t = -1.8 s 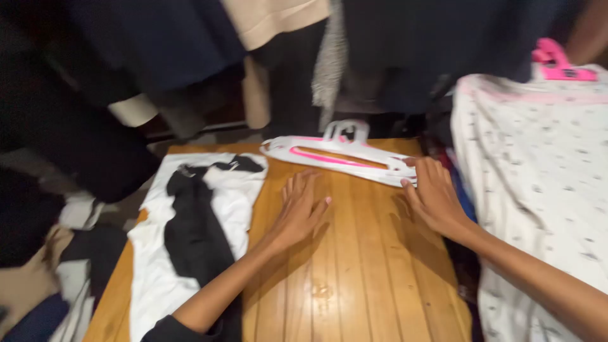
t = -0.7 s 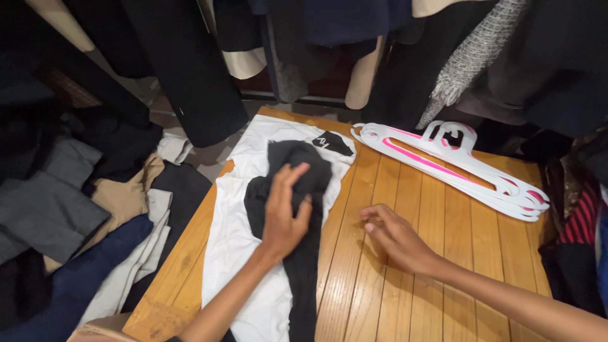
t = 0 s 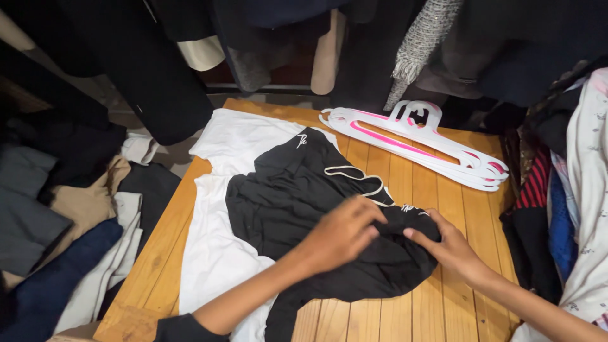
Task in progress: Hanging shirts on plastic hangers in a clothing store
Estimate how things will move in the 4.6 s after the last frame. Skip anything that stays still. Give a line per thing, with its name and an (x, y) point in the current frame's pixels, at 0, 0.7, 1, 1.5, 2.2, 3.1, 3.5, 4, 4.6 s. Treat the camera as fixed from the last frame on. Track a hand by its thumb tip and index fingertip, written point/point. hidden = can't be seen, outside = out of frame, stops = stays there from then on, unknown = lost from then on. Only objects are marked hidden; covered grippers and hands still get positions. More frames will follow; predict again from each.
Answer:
black T-shirt with white script: (318, 219) (382, 225) (419, 201) (428, 239) (476, 234) (462, 244) (457, 248) (434, 276) (423, 248)
white T-shirt with black print: (220, 223) (220, 223) (220, 223) (220, 223) (325, 200) (275, 201) (283, 198) (287, 197) (264, 194)
left hand: (375, 230)/(384, 221) (337, 169)/(343, 161) (323, 121)/(326, 127) (404, 174)/(398, 172) (345, 184)/(357, 180) (267, 200)/(266, 200) (335, 221)/(330, 210) (331, 221)/(323, 223) (264, 211)/(243, 207)
right hand: (407, 231)/(410, 222) (531, 159)/(506, 166) (599, 137)/(559, 133) (476, 196)/(461, 190) (591, 175)/(579, 170) unknown

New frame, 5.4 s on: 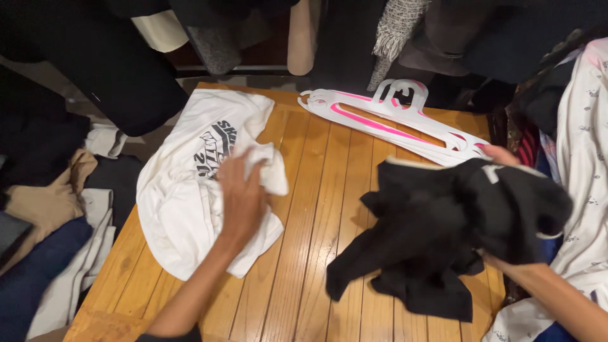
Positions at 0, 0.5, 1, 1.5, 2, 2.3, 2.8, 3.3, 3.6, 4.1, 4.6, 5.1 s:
black T-shirt with white script: (447, 228) (427, 242) (359, 230) (361, 221) (353, 230) (355, 231) (356, 212) (354, 211) (369, 211) (379, 212) (374, 203) (378, 198)
left hand: (257, 185)/(267, 162) (359, 218)/(371, 217) (319, 173)/(332, 156) (313, 169)/(304, 166) (323, 209)/(318, 171) (317, 212)/(326, 198) (286, 170)/(292, 165) (314, 201)/(311, 171) (285, 159)/(294, 160) (301, 185)/(290, 151) (291, 167)/(298, 155) (307, 209)/(317, 181)
right hand: (479, 176)/(527, 168) (388, 162)/(387, 143) (423, 215)/(416, 192) (470, 169)/(475, 133) (414, 251)/(406, 237) (434, 221)/(427, 221) (486, 166)/(488, 155) (407, 233)/(388, 216) (460, 189)/(459, 165) (438, 229)/(448, 167) (461, 207)/(451, 166) (440, 253)/(438, 181)

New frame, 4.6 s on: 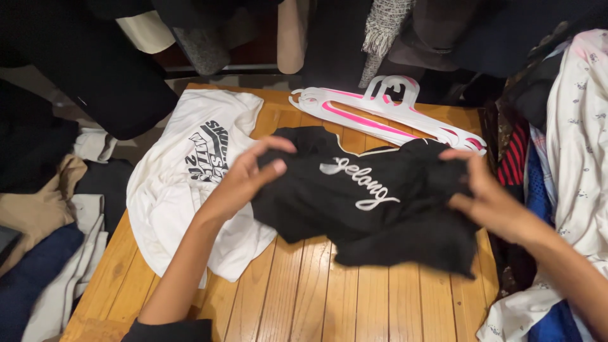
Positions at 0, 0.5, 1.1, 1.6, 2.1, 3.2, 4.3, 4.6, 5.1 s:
black T-shirt with white script: (369, 199) (373, 195) (359, 184) (366, 197) (355, 183) (371, 177) (366, 198) (361, 202) (356, 204)
left hand: (284, 167)/(291, 154) (302, 208)/(311, 179) (256, 153)/(255, 134) (313, 199)/(310, 184) (329, 226)/(332, 213) (299, 184)/(298, 178) (306, 202)/(304, 204) (288, 209)/(327, 222) (285, 198)/(288, 201)
right hand: (455, 201)/(444, 160) (436, 248)/(432, 176) (487, 176)/(473, 182) (437, 238)/(419, 226) (433, 189)/(433, 198) (485, 163)/(475, 163) (406, 243)/(385, 233) (417, 209)/(418, 172) (439, 207)/(433, 181)

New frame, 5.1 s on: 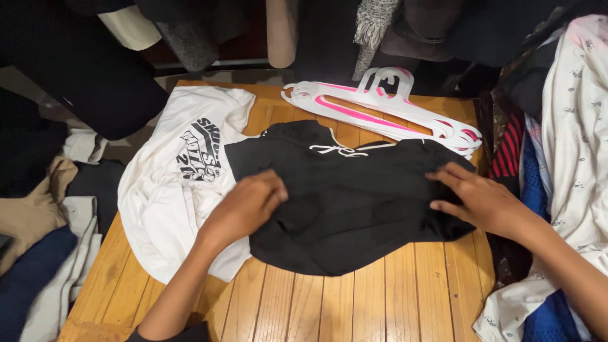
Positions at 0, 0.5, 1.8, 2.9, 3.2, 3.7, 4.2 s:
black T-shirt with white script: (351, 199) (354, 200) (354, 200) (359, 190) (362, 191) (362, 184) (359, 189)
white plastic hanger: (382, 107) (382, 107) (395, 124) (391, 264) (391, 259) (392, 254) (386, 259)
left hand: (279, 196)/(283, 198) (332, 212)/(334, 178) (332, 212)/(333, 181) (345, 196)/(340, 173) (344, 180)/(346, 181) (363, 202)/(361, 200) (384, 242)/(381, 242)
right hand: (436, 200)/(429, 174) (435, 144)/(437, 136) (431, 133)/(431, 116) (422, 258)/(410, 248) (421, 258)/(409, 246) (423, 250)/(408, 238) (419, 239)/(425, 212)

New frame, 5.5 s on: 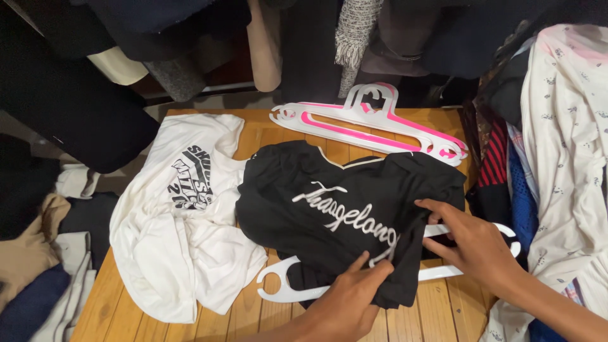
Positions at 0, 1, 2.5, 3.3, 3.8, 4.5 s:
black T-shirt with white script: (350, 217) (351, 220) (358, 231) (355, 232) (350, 231) (362, 225)
white plastic hanger: (389, 261) (389, 264) (391, 274) (391, 263) (388, 257) (391, 236)
left hand: (367, 302)/(390, 281) (363, 304)/(392, 277) (369, 241)/(379, 228) (362, 200)/(365, 166) (394, 270)/(396, 207) (311, 201)/(289, 171)
right hand: (425, 241)/(421, 204) (425, 242)/(424, 205) (430, 256)/(415, 211) (429, 244)/(421, 198) (432, 241)/(424, 201) (447, 229)/(426, 207)

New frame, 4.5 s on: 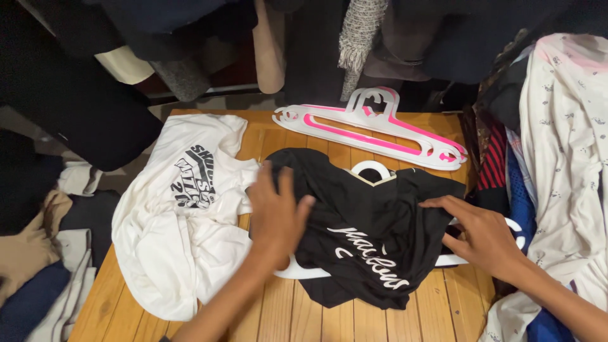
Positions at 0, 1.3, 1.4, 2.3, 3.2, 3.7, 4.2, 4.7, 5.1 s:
black T-shirt with white script: (361, 226) (353, 220) (352, 220) (344, 215) (349, 224) (350, 225) (351, 228) (358, 238) (357, 237)
white plastic hanger: (389, 237) (372, 230) (372, 232) (372, 228) (389, 220) (383, 226) (385, 222) (390, 216) (386, 212)
left hand: (311, 201)/(290, 171) (263, 221)/(265, 214) (276, 228)/(271, 219) (218, 211)/(228, 214) (303, 292)/(323, 292) (303, 244)/(303, 247) (315, 276)/(322, 286) outside/(357, 340) (271, 228)/(255, 211)
right hand: (445, 231)/(424, 209) (438, 230)/(424, 210) (434, 230)/(423, 209) (439, 229)/(428, 207) (445, 227)/(436, 202) (441, 231)/(428, 209) (442, 228)/(433, 205) (448, 227)/(435, 201) (451, 225)/(439, 200)

